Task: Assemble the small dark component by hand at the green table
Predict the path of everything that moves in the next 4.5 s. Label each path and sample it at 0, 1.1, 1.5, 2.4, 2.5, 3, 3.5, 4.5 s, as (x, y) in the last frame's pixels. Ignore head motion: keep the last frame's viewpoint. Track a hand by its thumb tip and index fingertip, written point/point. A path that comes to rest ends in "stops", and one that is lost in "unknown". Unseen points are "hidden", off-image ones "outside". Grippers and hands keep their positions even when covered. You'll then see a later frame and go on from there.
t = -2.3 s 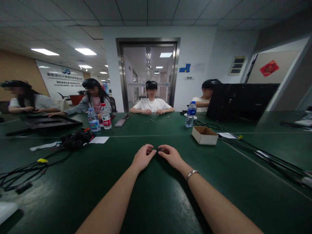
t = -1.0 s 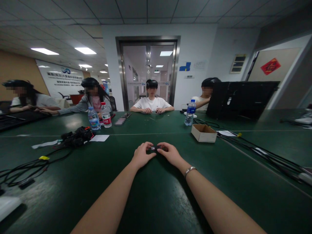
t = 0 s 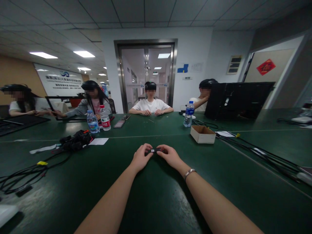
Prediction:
left hand: (152, 154)/(152, 149) (154, 153)/(153, 149) (153, 151)/(152, 149) (153, 152)/(153, 150) (152, 150)/(152, 152) (151, 151)/(152, 148) (150, 146)/(152, 153) (153, 149)/(152, 154)

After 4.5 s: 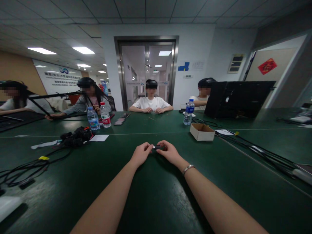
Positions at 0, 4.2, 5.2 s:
small dark component with metal tip: (157, 148) hidden (265, 162)
small dark component with metal tip: (27, 183) hidden (155, 152)
right hand: (157, 151)/(157, 146) (214, 149)/(212, 140) (156, 151)/(157, 152)

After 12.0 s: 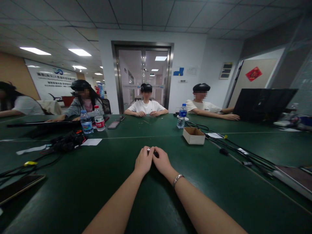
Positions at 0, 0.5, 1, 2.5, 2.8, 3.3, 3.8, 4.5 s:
left hand: (152, 147)/(153, 152) (150, 149)/(151, 150) (149, 150)/(150, 148) (148, 149)/(149, 147) (148, 146)/(146, 146) (149, 148)/(148, 147) (150, 149)/(149, 147) (150, 150)/(150, 151)

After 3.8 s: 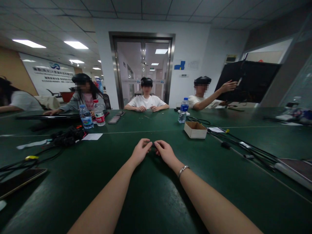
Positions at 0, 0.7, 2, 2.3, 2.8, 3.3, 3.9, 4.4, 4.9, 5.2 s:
left hand: (151, 143)/(150, 141) (151, 144)/(152, 145) (151, 146)/(151, 143) (151, 143)/(151, 145) (152, 144)/(152, 149) (151, 142)/(151, 151) (150, 141)/(150, 149) (148, 140)/(149, 146) (150, 143)/(150, 143) (150, 140)/(154, 139)
right hand: (154, 143)/(153, 144) (154, 143)/(154, 144) (155, 143)/(154, 144) (155, 143)/(154, 144) (156, 142)/(154, 143) (156, 143)/(154, 143) (153, 147)/(154, 144) (153, 152)/(152, 146) (153, 151)/(153, 144) (151, 149)/(155, 139)

